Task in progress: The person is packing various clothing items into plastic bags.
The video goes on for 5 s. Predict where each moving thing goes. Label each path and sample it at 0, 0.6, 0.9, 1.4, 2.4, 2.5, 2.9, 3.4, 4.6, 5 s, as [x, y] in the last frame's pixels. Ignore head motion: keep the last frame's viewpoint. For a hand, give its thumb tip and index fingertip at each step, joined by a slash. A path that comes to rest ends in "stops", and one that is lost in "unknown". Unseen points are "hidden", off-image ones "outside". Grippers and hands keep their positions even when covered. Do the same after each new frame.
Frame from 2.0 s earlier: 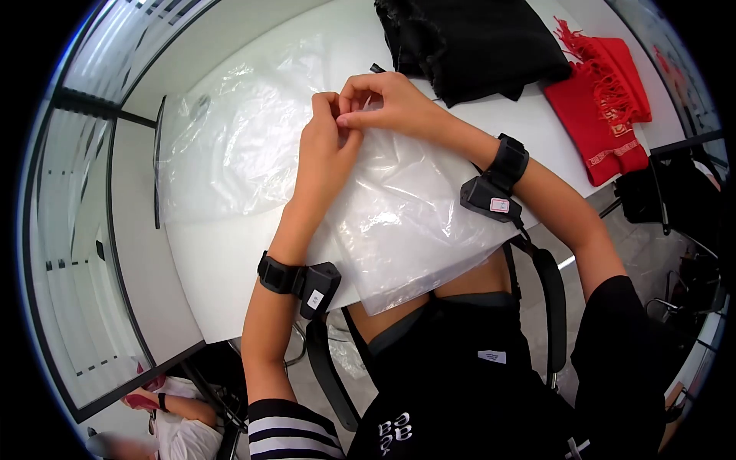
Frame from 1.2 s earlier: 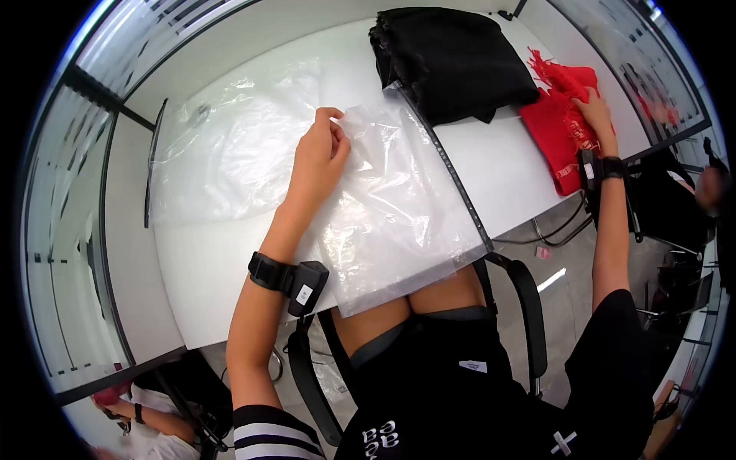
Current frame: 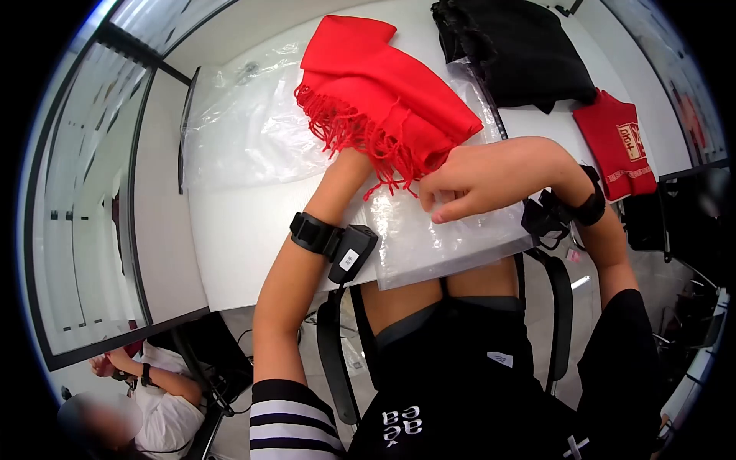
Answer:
clear plastic bag with black zipper: [443, 230] [438, 191] [438, 191] [437, 189] [430, 191] [429, 192] [431, 198] [424, 200] [432, 206] [433, 209]
bright red fringed scarf: [385, 98] [379, 53] [384, 50] [386, 49] [389, 59] stops
left hand: [399, 109]/[402, 84] [397, 89]/[395, 88] [391, 82]/[391, 86] [390, 79]/[386, 64] [377, 69]/[379, 72] [374, 67]/[377, 73] [384, 66]/[382, 75] [362, 57]/[350, 53] [380, 66]/[372, 104] [390, 76]/[370, 91]
right hand: [435, 204]/[437, 196] [415, 90]/[414, 74] [411, 88]/[418, 71] [411, 104]/[411, 67] [481, 43]/[483, 23] [466, 45]/[468, 35] [403, 131]/[407, 105] [404, 124]/[409, 105] [405, 127]/[401, 112] [413, 110]/[406, 101]

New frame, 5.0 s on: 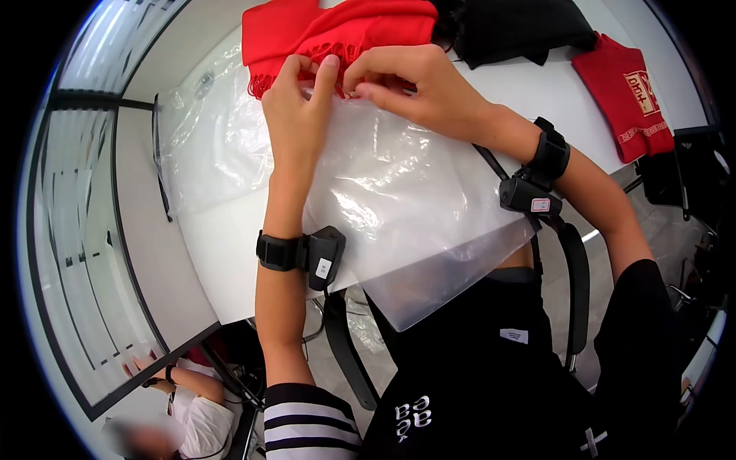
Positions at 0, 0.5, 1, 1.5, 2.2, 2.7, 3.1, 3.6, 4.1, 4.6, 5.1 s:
clear plastic bag with black zipper: [412, 201] [398, 197] [414, 177] [411, 170] [403, 179] [404, 187] [403, 186] [413, 192] [411, 200] [416, 197] [409, 202]
left hand: [334, 56]/[319, 78] [281, 45]/[275, 46] [347, 76]/[341, 31] [352, 83]/[345, 41] [313, 60]/[321, 90] [335, 58]/[335, 66] [344, 73]/[344, 73] [354, 69]/[356, 67] [349, 66]/[349, 63] [356, 69]/[344, 63] [361, 79]/[350, 68]
right hand: [365, 92]/[356, 82] [370, 63]/[357, 58] [387, 19]/[378, 3] [403, 13]/[391, 7] [362, 79]/[350, 43] [364, 78]/[368, 77] [370, 55]/[363, 59] [369, 65]/[374, 63] [366, 90]/[364, 78] [371, 75]/[360, 66] [371, 84]/[365, 79]

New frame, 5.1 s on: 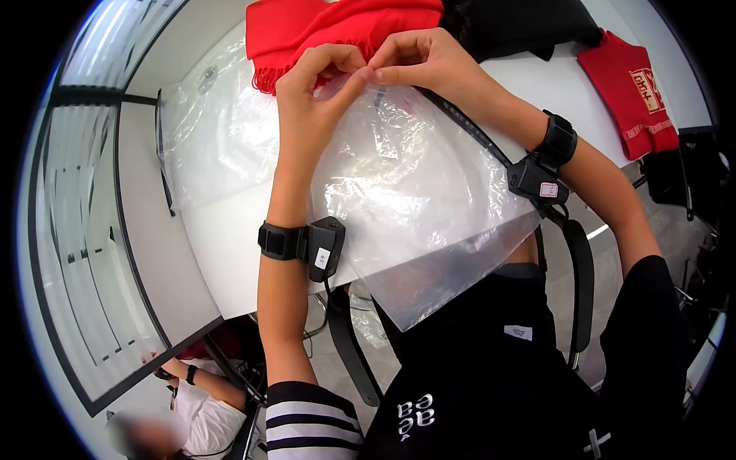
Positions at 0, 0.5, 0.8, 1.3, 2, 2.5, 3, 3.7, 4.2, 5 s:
clear plastic bag with black zipper: [414, 195] [417, 196] [416, 207] [419, 210] stops
left hand: [366, 71]/[355, 60] [354, 56]/[353, 55] [334, 52]/[349, 55] [342, 54]/[355, 59] [346, 54]/[358, 62] [349, 55]/[358, 62] [352, 57]/[359, 61] [355, 58]/[358, 60] stops
right hand: [376, 77]/[370, 72] [370, 74]/[358, 68] [368, 100]/[371, 97] [368, 107]/[372, 103] [373, 113]/[375, 107] [375, 116]/[378, 108] [376, 115]/[378, 106] [378, 113]/[378, 105] [385, 112]/[382, 107] [385, 106]/[380, 103]

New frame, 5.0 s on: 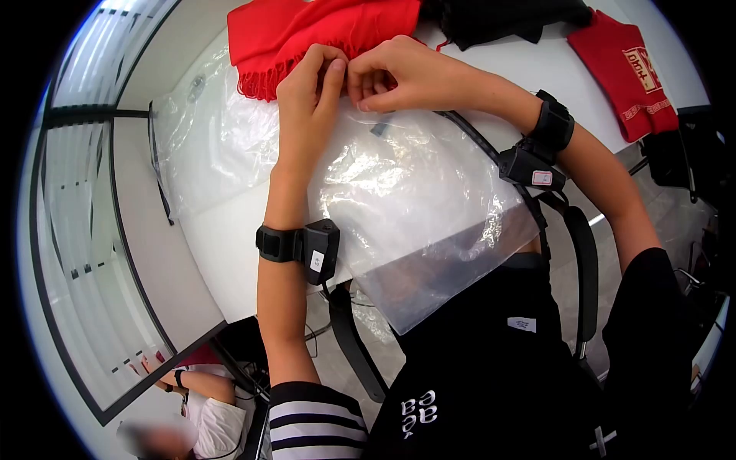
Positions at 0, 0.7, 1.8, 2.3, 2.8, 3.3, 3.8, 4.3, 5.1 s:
clear plastic bag with black zipper: [414, 207] [414, 188] [418, 194] stops
left hand: [340, 57]/[342, 59] [332, 60]/[340, 45] [363, 71]/[352, 44] [357, 66]/[356, 50] [355, 65]/[360, 45] [348, 65]/[350, 53] [352, 65]/[349, 53] [350, 62]/[348, 53] [367, 71]/[347, 54]
right hand: [369, 101]/[365, 98] [353, 48]/[350, 49] [357, 52]/[349, 42] [356, 57]/[346, 44] [355, 60]/[343, 48] [354, 63]/[344, 52] [355, 60]/[345, 48] [355, 61]/[347, 50] [348, 59]/[346, 53]

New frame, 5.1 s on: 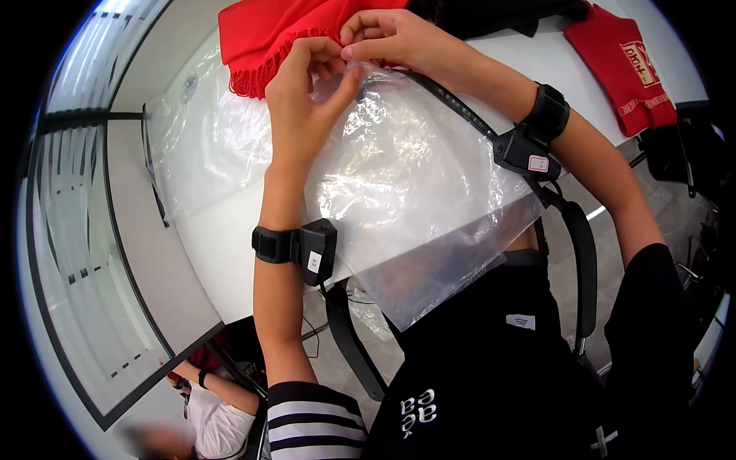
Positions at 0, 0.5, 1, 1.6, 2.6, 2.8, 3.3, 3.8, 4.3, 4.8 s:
clear plastic bag with black zipper: [412, 193] [412, 193] [412, 193] [412, 194] [413, 193] [412, 194] [413, 193] [413, 195] [414, 194] [427, 214]
bright red fringed scarf: [306, 23] [306, 23] [306, 23] [306, 23] [306, 23] [306, 23] [306, 23] [311, 29] [347, 18] [350, 103]
left hand: [359, 67]/[339, 50] [356, 66]/[339, 50] [354, 67]/[340, 51] [359, 67]/[342, 52] [359, 66]/[344, 53] [362, 66]/[344, 53] [358, 65]/[347, 50] [359, 71]/[366, 59] [351, 79]/[351, 70] unknown
right hand: [340, 55]/[338, 49] [341, 54]/[337, 49] [343, 54]/[339, 49] [343, 55]/[336, 49] [347, 52]/[339, 49] [347, 52]/[338, 50] [355, 47]/[344, 41] [379, 29]/outside outside outside

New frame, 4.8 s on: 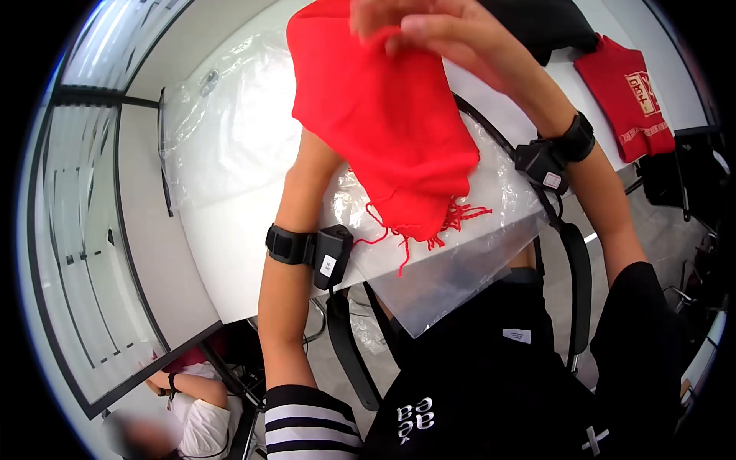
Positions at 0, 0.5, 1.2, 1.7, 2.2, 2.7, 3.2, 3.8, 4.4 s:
clear plastic bag with black zipper: [439, 226] [448, 244] [441, 221] [428, 196] [423, 223] [421, 224] [421, 228] [420, 232] [409, 227]
bright red fringed scarf: [385, 115] [388, 115] [404, 91] [503, 66] [434, 143] [430, 142] [429, 149] stops
right hand: [394, 17]/outside [387, 64]/[374, 38] outside outside [401, 86]/[374, 76] [383, 69]/[361, 47] [379, 78]/[351, 56] [386, 83]/[355, 66] [381, 75]/[356, 60]

